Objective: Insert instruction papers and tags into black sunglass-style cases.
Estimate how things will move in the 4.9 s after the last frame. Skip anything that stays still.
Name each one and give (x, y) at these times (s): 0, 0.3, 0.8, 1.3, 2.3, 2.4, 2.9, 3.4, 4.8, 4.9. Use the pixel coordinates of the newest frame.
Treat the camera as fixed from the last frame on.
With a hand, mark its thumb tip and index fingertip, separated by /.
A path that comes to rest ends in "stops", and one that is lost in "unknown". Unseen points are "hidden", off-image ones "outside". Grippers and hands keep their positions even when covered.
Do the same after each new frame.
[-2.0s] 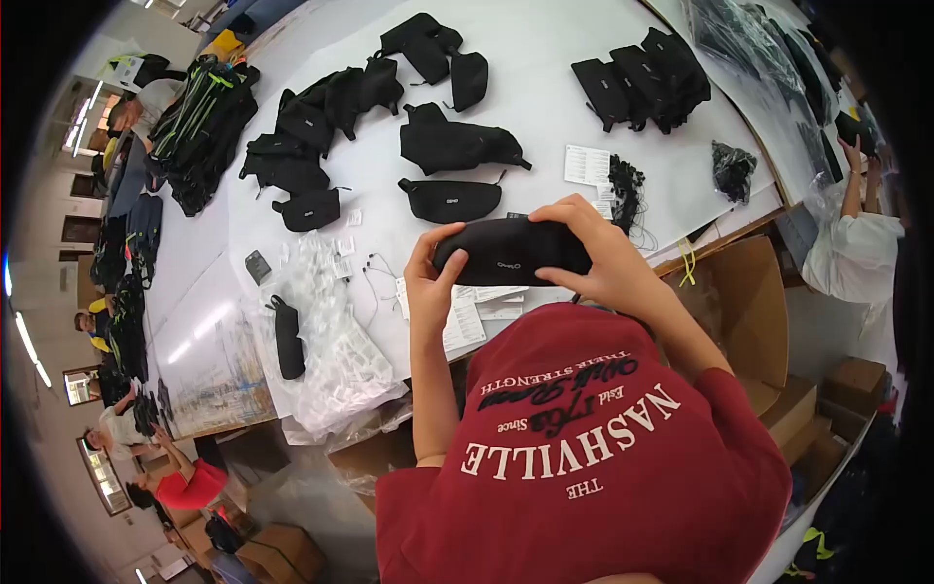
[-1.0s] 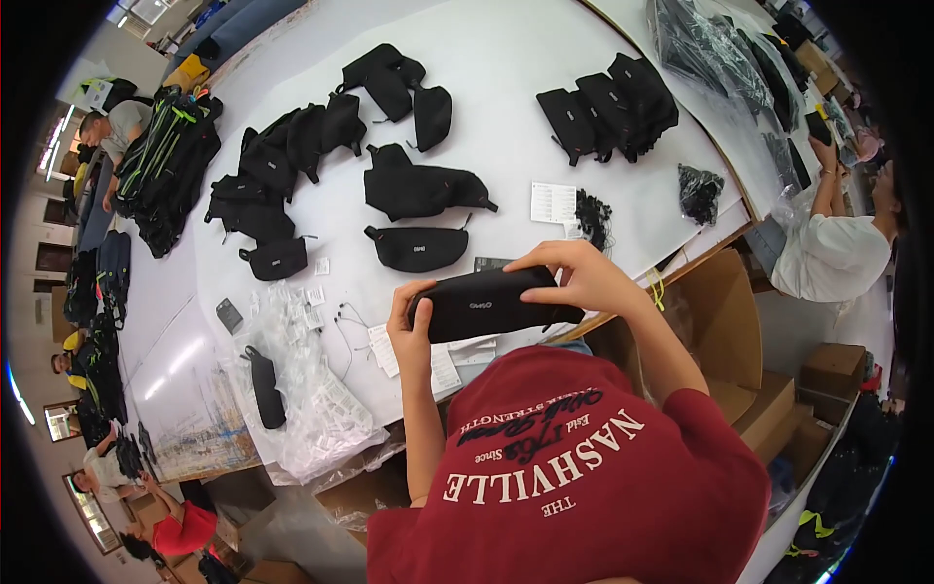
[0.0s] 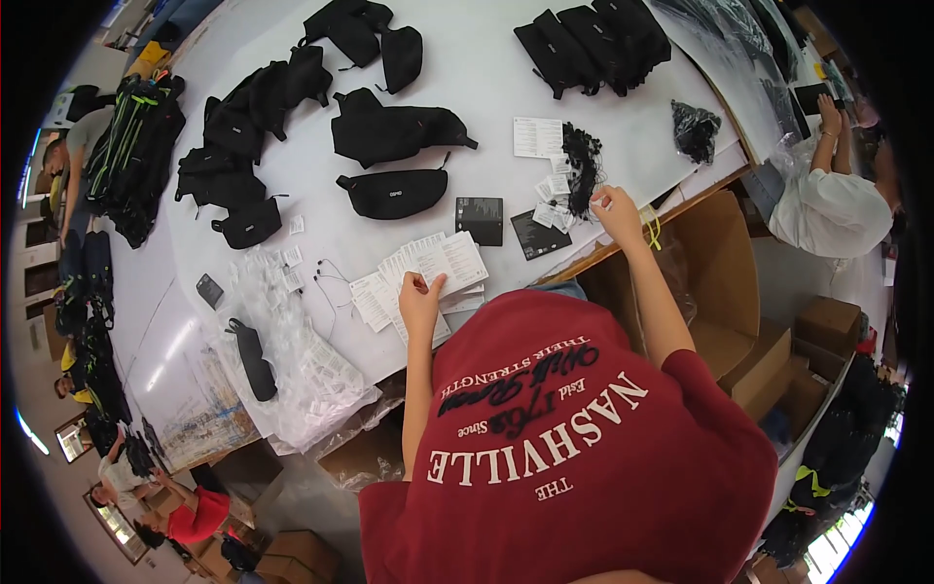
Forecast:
black and white hang tag: (428, 263) (419, 266) (420, 260) (417, 265) (428, 265) (428, 264) (444, 273) (442, 285) (453, 269) (466, 261)
thin black tag string: hidden (599, 215) (595, 206) (601, 196) (628, 172) (622, 164) (473, 255) (462, 256) (448, 256) (464, 255)
left hand: (443, 276)/(423, 287) (430, 275)/(415, 283) (421, 272)/(411, 264) (415, 275)/(404, 263) (443, 267)/(417, 251) (450, 267)/(429, 251) (456, 271)/(448, 264) (457, 277)/(451, 259) (438, 250)/(439, 250) (424, 208)/(427, 207)
right hand: (595, 208)/(596, 202) (598, 224)/(602, 216) (588, 220)/(594, 217) (601, 191)/(607, 192) (638, 155)/(643, 153) (631, 147)/(632, 148) (483, 261)/(487, 254) (474, 262)/(477, 251) (464, 275)/(474, 276) (470, 268)/(477, 269)

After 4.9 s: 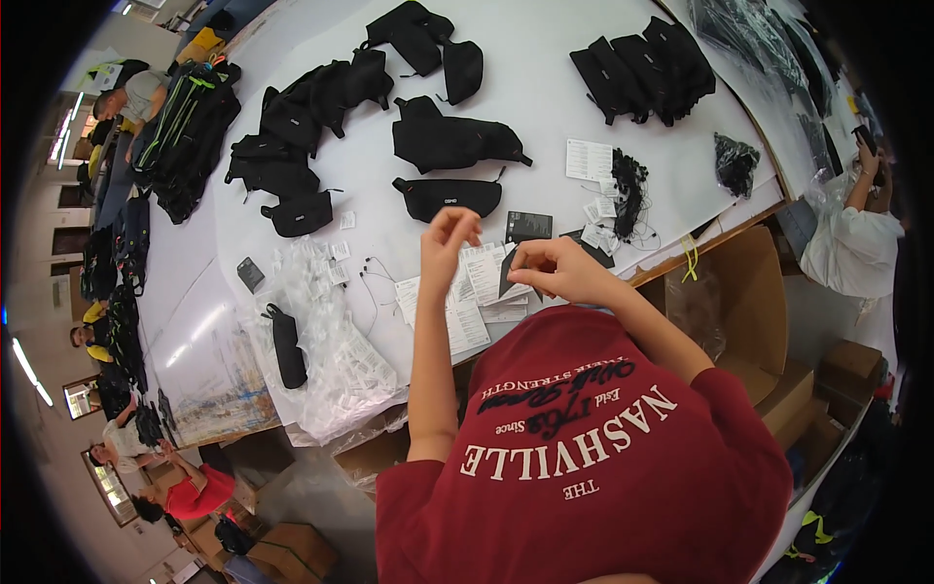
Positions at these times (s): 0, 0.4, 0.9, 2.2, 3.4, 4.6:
black zippered glasses case: (451, 199) (449, 203) (491, 221) (489, 237) (503, 242) (519, 293)
black and white hang tag: (511, 272) (511, 289) (524, 249) (512, 240) (546, 260) hidden
thin black tag string: (509, 266) (515, 279) (504, 228) (501, 248) (533, 244) hidden
left hand: (471, 218)/(474, 218) (402, 176)/(401, 180) (491, 232)/(481, 230) (477, 257)/(478, 255) (539, 273)/(533, 273) (505, 310)/(510, 299)
right hand: (515, 279)/(520, 280) (520, 291)/(523, 292) (513, 231)/(516, 230) (527, 235)/(524, 235) (523, 223)/(530, 235) (526, 280)/(531, 267)

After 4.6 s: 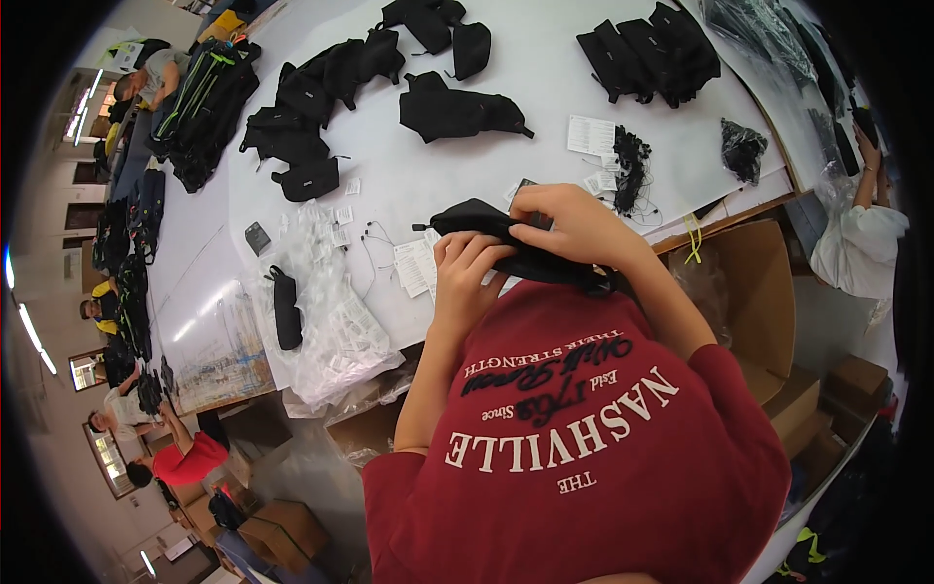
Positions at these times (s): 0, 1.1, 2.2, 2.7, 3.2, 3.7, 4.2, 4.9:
black zippered glasses case: (514, 245) (484, 272) (539, 254) (615, 235) (642, 215) (640, 174) (598, 170) (576, 178)
black instruction booklet: hidden (569, 229) (588, 170) hidden hidden hidden hidden hidden
left hand: (501, 266)/(505, 253) (473, 293)/(467, 283) (522, 278)/(517, 261) (603, 248)/(607, 236) (622, 179)/(618, 176) (573, 217)/(560, 212) (581, 166)/(515, 147) (574, 192)/(565, 175)
right hand: (520, 230)/(527, 220) (565, 251)/(558, 237) (591, 163)/(614, 190) (628, 246)/(632, 242) (663, 225)/(679, 219) (665, 183)/(676, 184) (638, 187)/(644, 178) (639, 198)/(632, 198)

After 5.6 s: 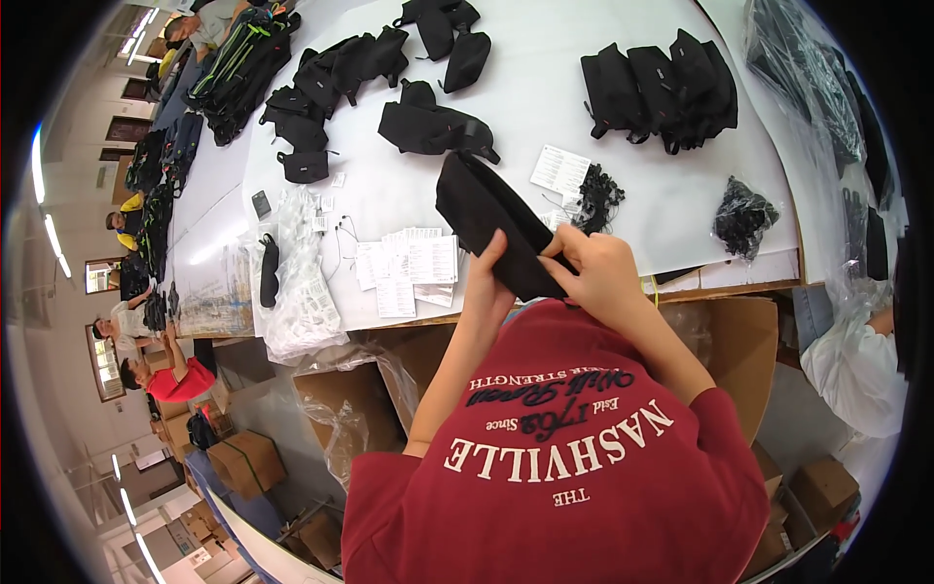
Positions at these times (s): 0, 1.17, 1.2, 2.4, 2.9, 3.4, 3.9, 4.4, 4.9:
black zippered glasses case: (499, 226) (536, 253) (535, 254) (535, 232) (576, 205) (637, 81) stops
black and white hang tag: hidden hidden hidden (432, 253) (432, 253) (432, 253) (429, 260) (458, 267) (474, 282)
thin black tag string: hidden hidden hidden hidden hidden hidden hidden (568, 189) (544, 241)
left hand: (500, 232)/(503, 217) (534, 238)/(539, 227) (535, 238)/(539, 227) (488, 251)/(449, 198) (500, 257)/(491, 230) (524, 268)/(506, 254) (443, 264)/(398, 255) (463, 262)/(453, 246) (536, 280)/(517, 246)
right hand: (544, 256)/(555, 252) (569, 175)/(573, 175) (569, 176)/(572, 175) (583, 239)/(566, 195) (615, 191)/(607, 175) (617, 185)/(618, 180) (551, 206)/(555, 202) (568, 183)/(568, 185) (548, 243)/(549, 245)

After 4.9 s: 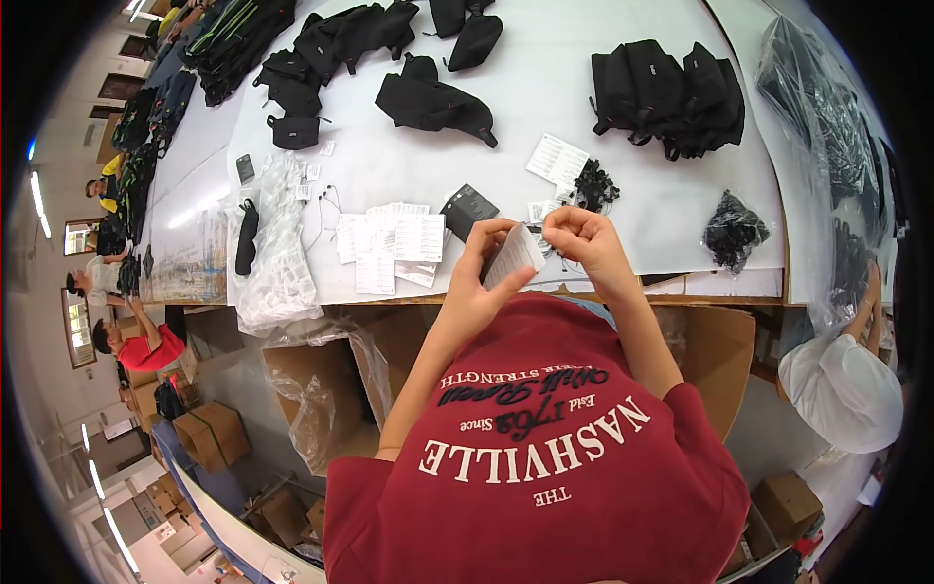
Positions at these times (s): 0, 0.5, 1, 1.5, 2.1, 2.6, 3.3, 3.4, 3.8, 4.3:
black and white hang tag: (514, 257) (511, 262) (491, 255) (440, 240) (488, 247) (481, 250) (503, 258) (512, 267) (550, 214) (636, 232)
thin black tag string: (541, 229) (539, 244) (542, 248) (539, 249) (546, 238) (542, 240) (536, 247) (527, 248) (533, 219) (573, 238)
left hand: (531, 268)/(514, 231) (526, 258)/(524, 256) (522, 262)/(514, 244) (491, 251)/(493, 234) (537, 274)/(516, 226) (528, 257)/(520, 243) (510, 245)/(520, 246) (520, 246)/(526, 247) (528, 213)/(527, 218) (488, 139)/(485, 145)
right hand: (545, 231)/(545, 234) (540, 250)/(539, 246) (546, 251)/(547, 246) (545, 252)/(551, 249) (546, 244)/(549, 239) (548, 247)/(555, 238) (540, 249)/(544, 241) (534, 256)/(541, 250) (544, 228)/(539, 232) (576, 238)/(576, 245)

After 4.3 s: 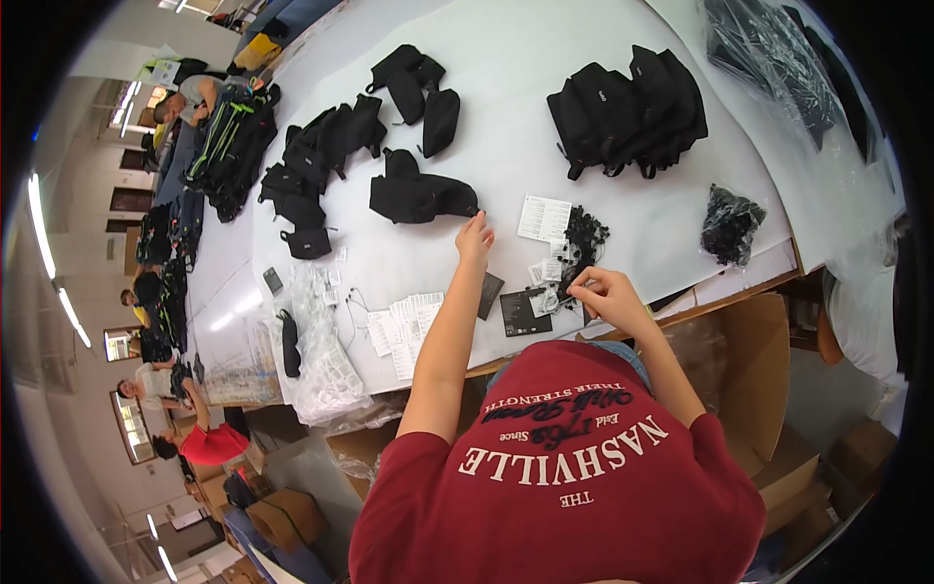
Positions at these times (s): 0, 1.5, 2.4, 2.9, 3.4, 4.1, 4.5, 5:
black zippered glasses case: (442, 197) (527, 297) (521, 311) (523, 312) (528, 310) (532, 312) (545, 322) (536, 332)
black and white hang tag: (588, 302) (531, 329) (544, 345) (545, 347) (551, 349) hidden hidden hidden
thin black tag string: (571, 291) (533, 312) (542, 317) (542, 316) (543, 315) hidden hidden hidden
left hand: (480, 210)/(480, 215) (512, 309)/(515, 309) (537, 326)/(538, 325) (535, 325)/(536, 327) (543, 322)/(538, 322) (591, 373)/(587, 364) (532, 334)/(534, 310) (524, 358)/(537, 344)
right hand: (573, 291)/(575, 296) (547, 319)/(552, 315) (546, 311)/(537, 303) (545, 312)/(541, 300) (545, 315)/(547, 304) (548, 330)/(559, 313) (570, 313)/(573, 309) (566, 304)/(568, 296)

